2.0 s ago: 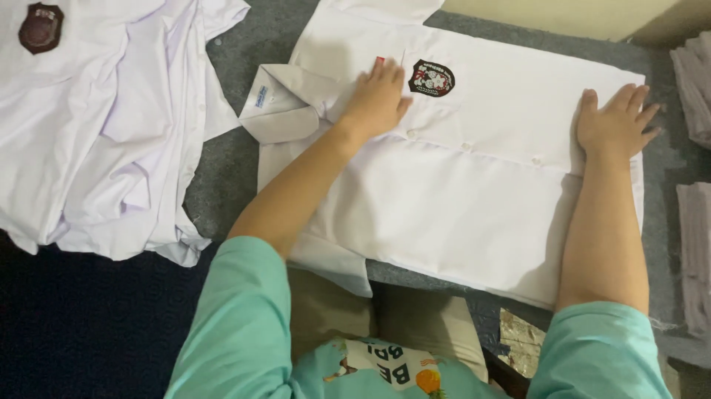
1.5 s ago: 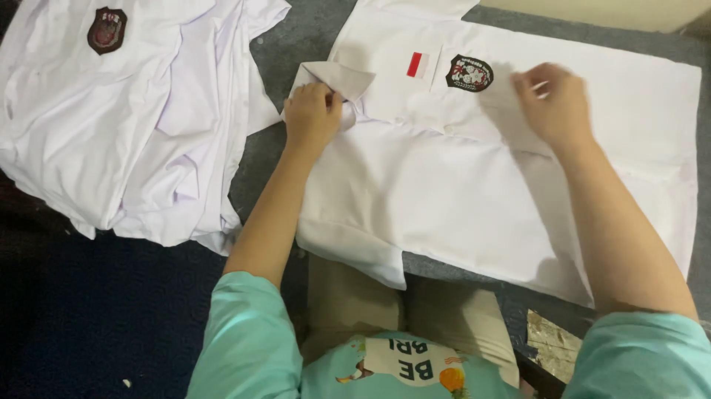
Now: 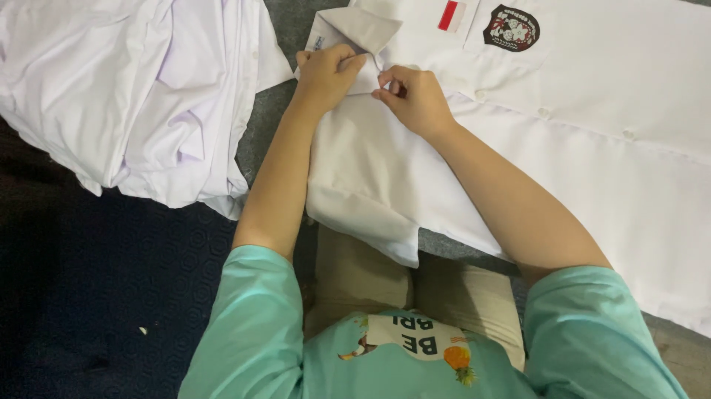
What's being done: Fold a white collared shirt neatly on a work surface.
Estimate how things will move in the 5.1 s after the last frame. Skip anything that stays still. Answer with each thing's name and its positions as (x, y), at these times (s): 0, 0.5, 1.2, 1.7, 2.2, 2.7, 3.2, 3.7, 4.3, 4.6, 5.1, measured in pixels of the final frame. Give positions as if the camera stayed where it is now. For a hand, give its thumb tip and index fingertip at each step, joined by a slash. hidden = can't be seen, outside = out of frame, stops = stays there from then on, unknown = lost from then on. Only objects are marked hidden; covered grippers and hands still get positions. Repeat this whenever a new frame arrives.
left hand: (362, 56)/(353, 76) (359, 48)/(344, 71) (358, 45)/(334, 67) (344, 35)/(317, 64) (364, 49)/(358, 62) (367, 32)/(357, 69) (385, 35)/(365, 41) (385, 45)/(379, 28) (383, 54)/(373, 27) (380, 55)/(373, 30) (373, 29)/(372, 25)
right hand: (375, 93)/(381, 89) (379, 90)/(382, 85) (377, 88)/(384, 92) (377, 89)/(386, 93) (378, 88)/(388, 93) (377, 87)/(384, 83) (377, 87)/(382, 77) (393, 70)/(387, 57) (395, 32)/(396, 40) (391, 39)/(396, 43) (394, 30)/(394, 24)

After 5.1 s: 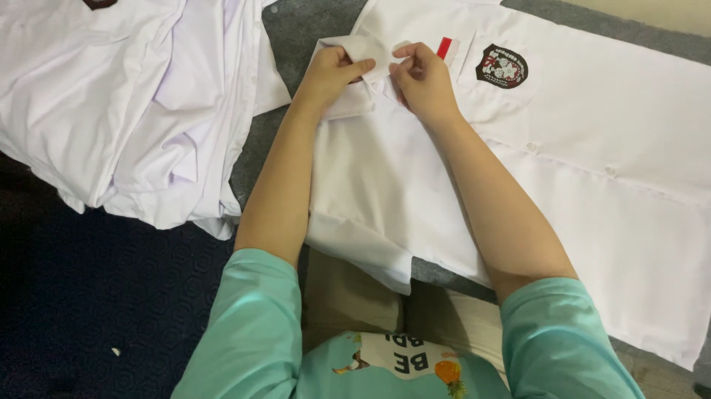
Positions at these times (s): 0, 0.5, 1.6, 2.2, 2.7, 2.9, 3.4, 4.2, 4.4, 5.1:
left hand: (374, 63)/(373, 58) (353, 55)/(352, 42) (337, 41)/(349, 60) (340, 42)/(340, 50) (336, 43)/(333, 48) (337, 43)/(334, 50) (315, 34)/(311, 33) (317, 36)/(323, 34) (323, 38)/(324, 35) (309, 18)/(301, 41)
right hand: (395, 65)/(395, 59) (395, 71)/(391, 63) (363, 90)/(363, 74) (366, 85)/(366, 90) (366, 88)/(365, 93) (367, 88)/(366, 93) (364, 90)/(362, 87) (365, 88)/(362, 85) (364, 89)/(355, 69) (359, 96)/(348, 82)

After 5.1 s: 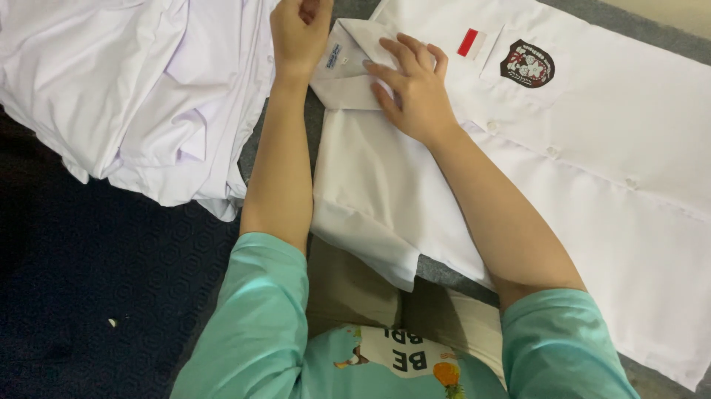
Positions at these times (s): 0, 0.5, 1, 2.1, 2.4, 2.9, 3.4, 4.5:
left hand: outside/(321, 21) (371, 84)/(366, 84) (391, 85)/(381, 88) (398, 74)/(369, 80) (396, 77)/(380, 74) (389, 77)/(386, 58) (376, 77)/(358, 84) (363, 37)/(363, 46)
right hand: (378, 83)/(368, 68) (392, 79)/(380, 75) (414, 70)/(400, 62) (394, 85)/(394, 62) (392, 86)/(398, 62) (392, 92)/(398, 62) (390, 84)/(392, 65) (387, 82)/(373, 63)

